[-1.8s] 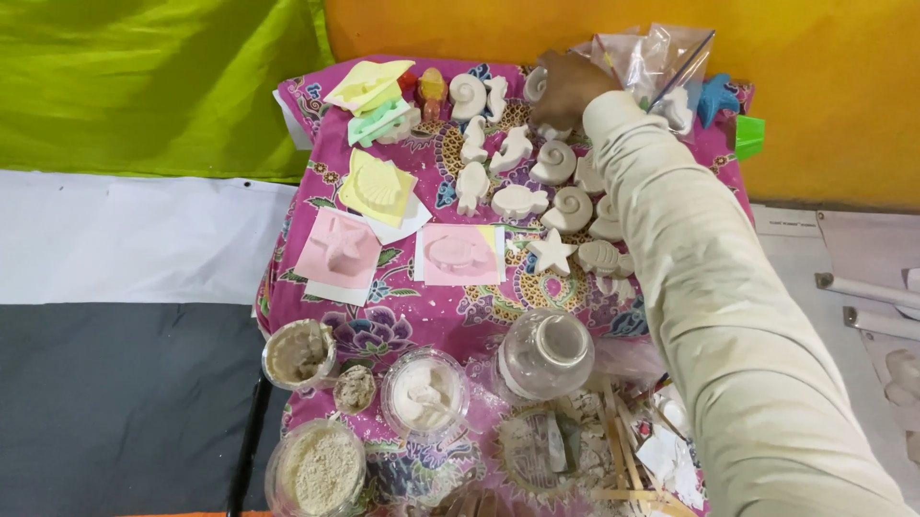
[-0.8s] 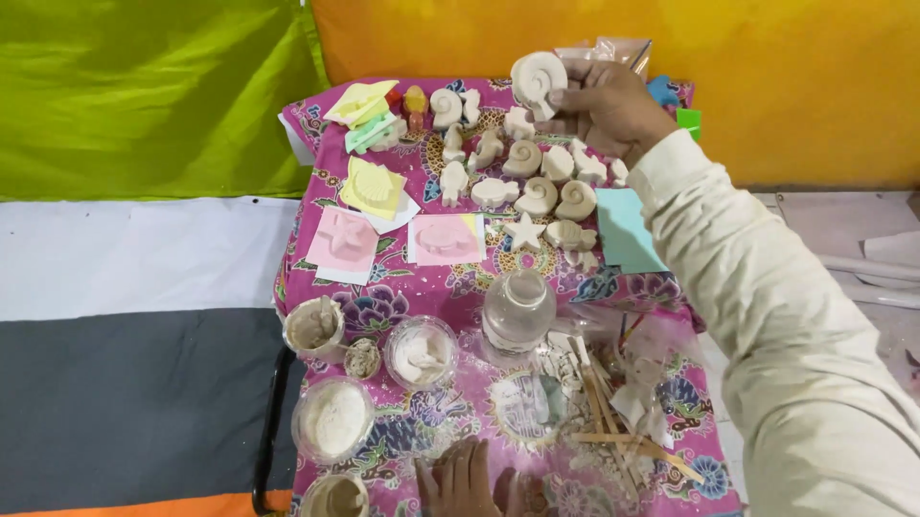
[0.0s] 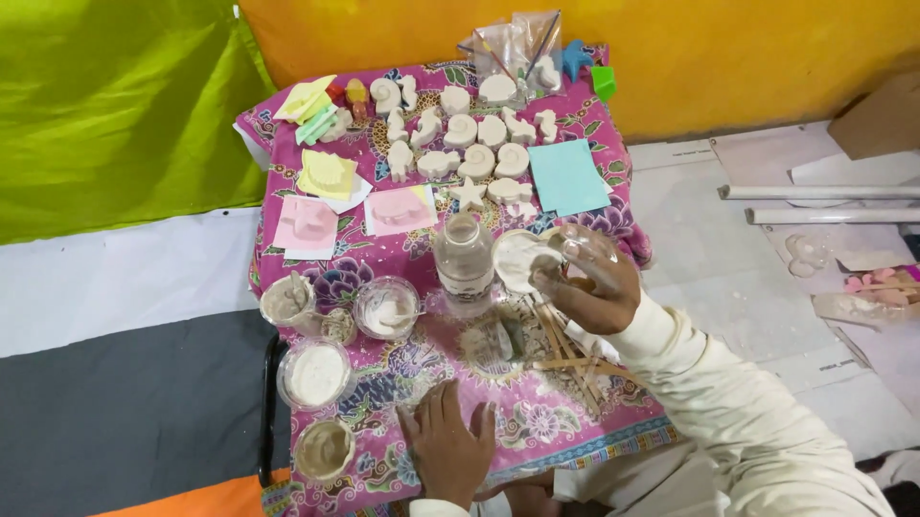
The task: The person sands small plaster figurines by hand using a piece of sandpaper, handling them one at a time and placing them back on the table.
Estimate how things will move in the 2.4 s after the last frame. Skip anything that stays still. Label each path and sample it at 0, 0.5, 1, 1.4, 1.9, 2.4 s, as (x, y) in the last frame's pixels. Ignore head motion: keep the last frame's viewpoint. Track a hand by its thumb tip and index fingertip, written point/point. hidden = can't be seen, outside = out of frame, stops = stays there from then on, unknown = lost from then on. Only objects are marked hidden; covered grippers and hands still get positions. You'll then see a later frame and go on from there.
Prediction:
spiral shell plaster figurine: (520, 260) (475, 347) (470, 395) (468, 399) (474, 396) (476, 396)
left hand: (487, 407)/(455, 383) (484, 405)/(440, 372) (468, 415)/(451, 382) (464, 411)/(447, 388) (480, 415)/(451, 387) (489, 431)/(460, 385)
right hand: (536, 270)/(537, 277) (502, 352)/(496, 321) (482, 419)/(488, 342) (484, 414)/(496, 338) (490, 391)/(485, 375) (499, 368)/(498, 386)

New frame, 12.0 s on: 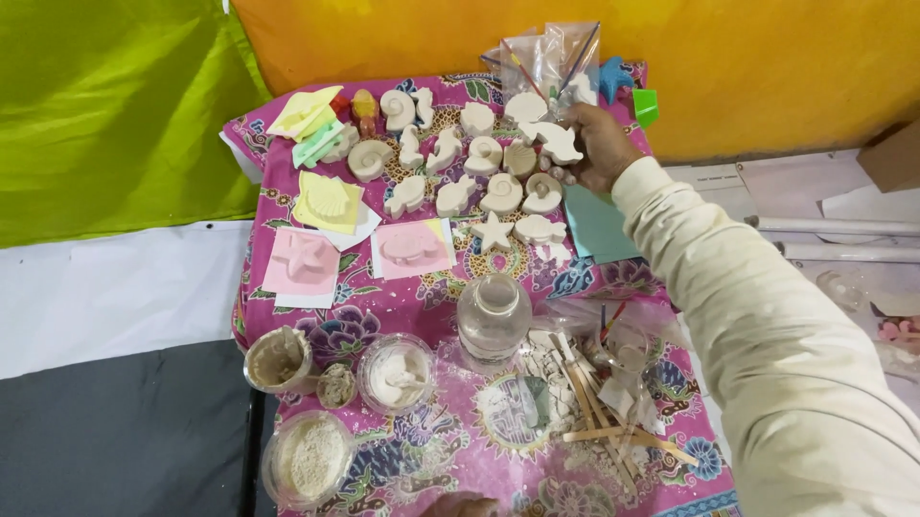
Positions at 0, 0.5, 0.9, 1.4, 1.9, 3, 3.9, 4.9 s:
dolphin plaster figurine: (553, 141) (521, 149) (561, 106) (608, 260) (586, 389) (654, 256) (574, 362) (472, 484)
right hand: (563, 114)/(548, 134) (527, 153)/(512, 131) (579, 77)/(559, 102) (623, 315)/(587, 215) (613, 374)/(568, 351) (687, 222)/(637, 226) (593, 399)/(573, 342) (543, 421)/(545, 402)

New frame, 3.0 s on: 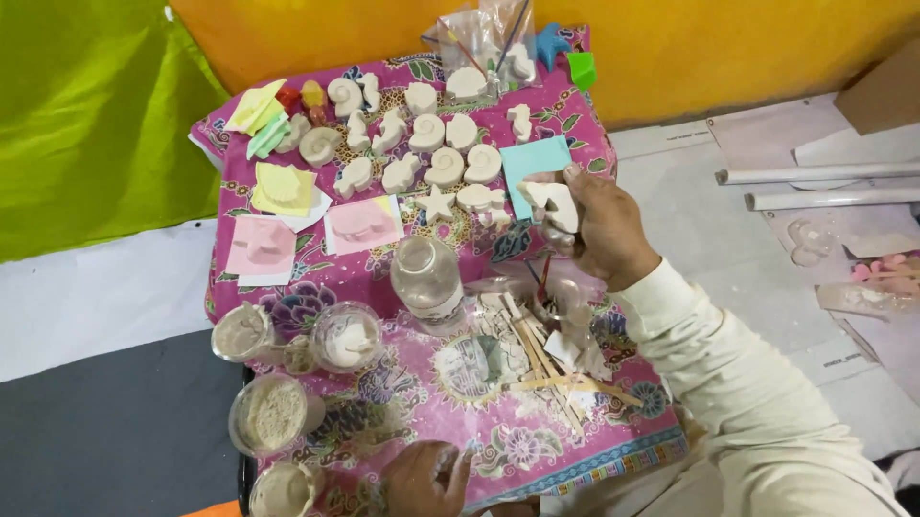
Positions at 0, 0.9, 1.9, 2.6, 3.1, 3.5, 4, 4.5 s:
dolphin plaster figurine: (552, 204) (497, 311) (420, 432) (403, 395) (433, 359) (427, 363) (438, 359) (439, 368)
gray-green sandpaper piece: (489, 356) (489, 356) (474, 353) (463, 365) (468, 398) stops
left hand: (465, 455)/(453, 456) (467, 442)/(445, 429) (397, 426)/(410, 414) (369, 393)/(381, 365) (412, 332)/(433, 340) (402, 334)/(432, 345) (416, 339)/(430, 351) (424, 389)/(445, 332)
right hand: (575, 167)/(536, 178) (514, 342)/(496, 293) (487, 372)/(491, 356) (472, 390)/(481, 384) (471, 411)/(469, 408) (470, 412)/(471, 407) (471, 416)/(482, 417) (473, 418)/(482, 417)

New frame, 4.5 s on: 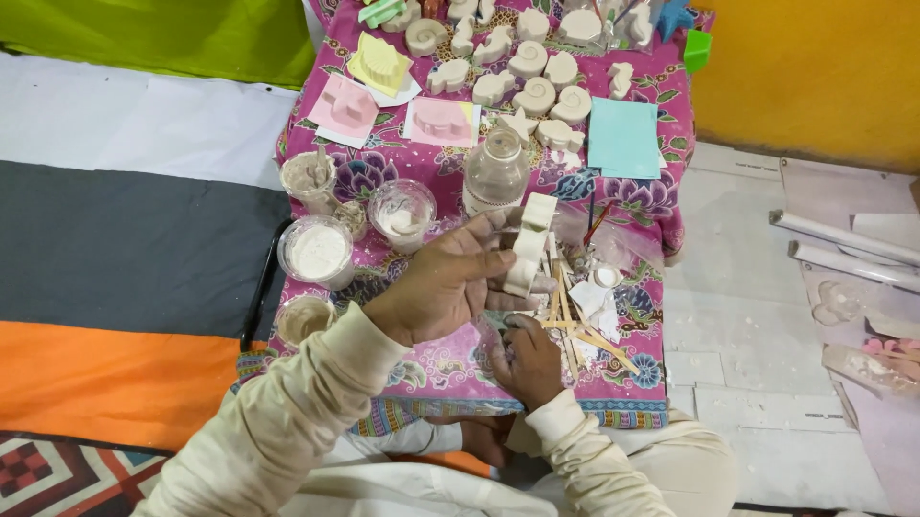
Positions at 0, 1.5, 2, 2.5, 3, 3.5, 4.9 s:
dolphin plaster figurine: (529, 246) (524, 243) (517, 241) (480, 276) (476, 280) (498, 233) (462, 327)
gray-green sandpaper piece: (497, 325) (505, 328) (511, 326) (509, 318) (527, 316) (589, 254) (580, 321)
left hand: (517, 253)/(540, 221) (504, 241)/(534, 219) (494, 231)/(531, 225) (454, 271)/(483, 256) (452, 284)/(461, 252) (517, 279)/(504, 218) (475, 351)/(454, 308)
right hand: (499, 337)/(507, 339) (497, 333)/(507, 340) (498, 333)/(509, 339) (513, 335)/(522, 350) (548, 319)/(547, 328) (565, 259)/(646, 212) (594, 334)/(596, 311)

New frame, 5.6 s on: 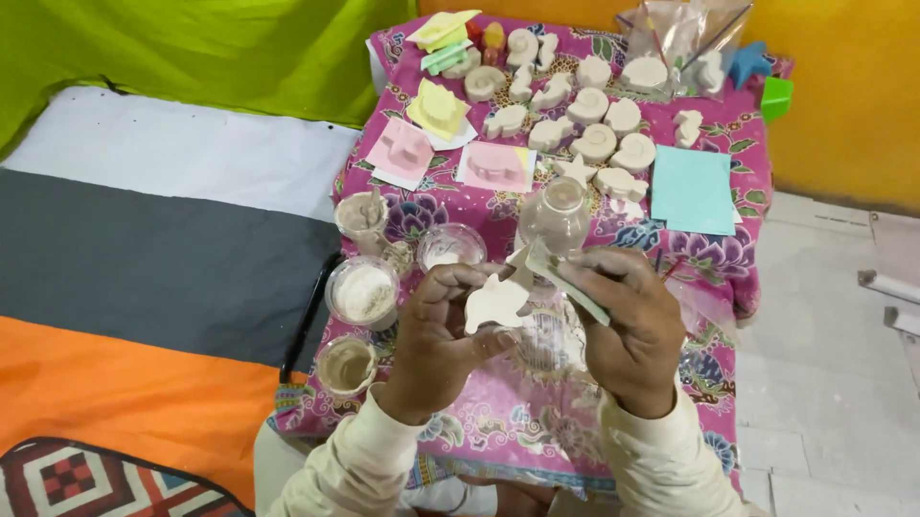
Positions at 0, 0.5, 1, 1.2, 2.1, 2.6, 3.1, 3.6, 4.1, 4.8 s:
dolphin plaster figurine: (497, 300) (494, 284) (492, 287) (489, 281) (491, 284) (485, 267) (487, 290) (518, 263) (532, 266) (520, 262)
gray-green sandpaper piece: (565, 284) (585, 264) (584, 265) (577, 259) (560, 258) (541, 249) (532, 285) (575, 277) (574, 246) (558, 253)
left hand: (522, 336)/(486, 287) (504, 315)/(479, 275) (503, 330)/(484, 277) (471, 307)/(480, 259) (501, 314)/(482, 306) (450, 284)/(467, 243) (496, 325)/(490, 258) (517, 270)/(520, 223) (522, 280)/(524, 244) (515, 284)/(513, 242)
right hand: (562, 285)/(561, 272) (579, 267)/(563, 245) (567, 269)/(564, 245) (572, 274)/(580, 261) (558, 308)/(564, 244) (556, 271)/(534, 254) (526, 310)/(515, 270) (587, 272)/(556, 259) (590, 263)/(559, 258) (559, 285)/(544, 274)

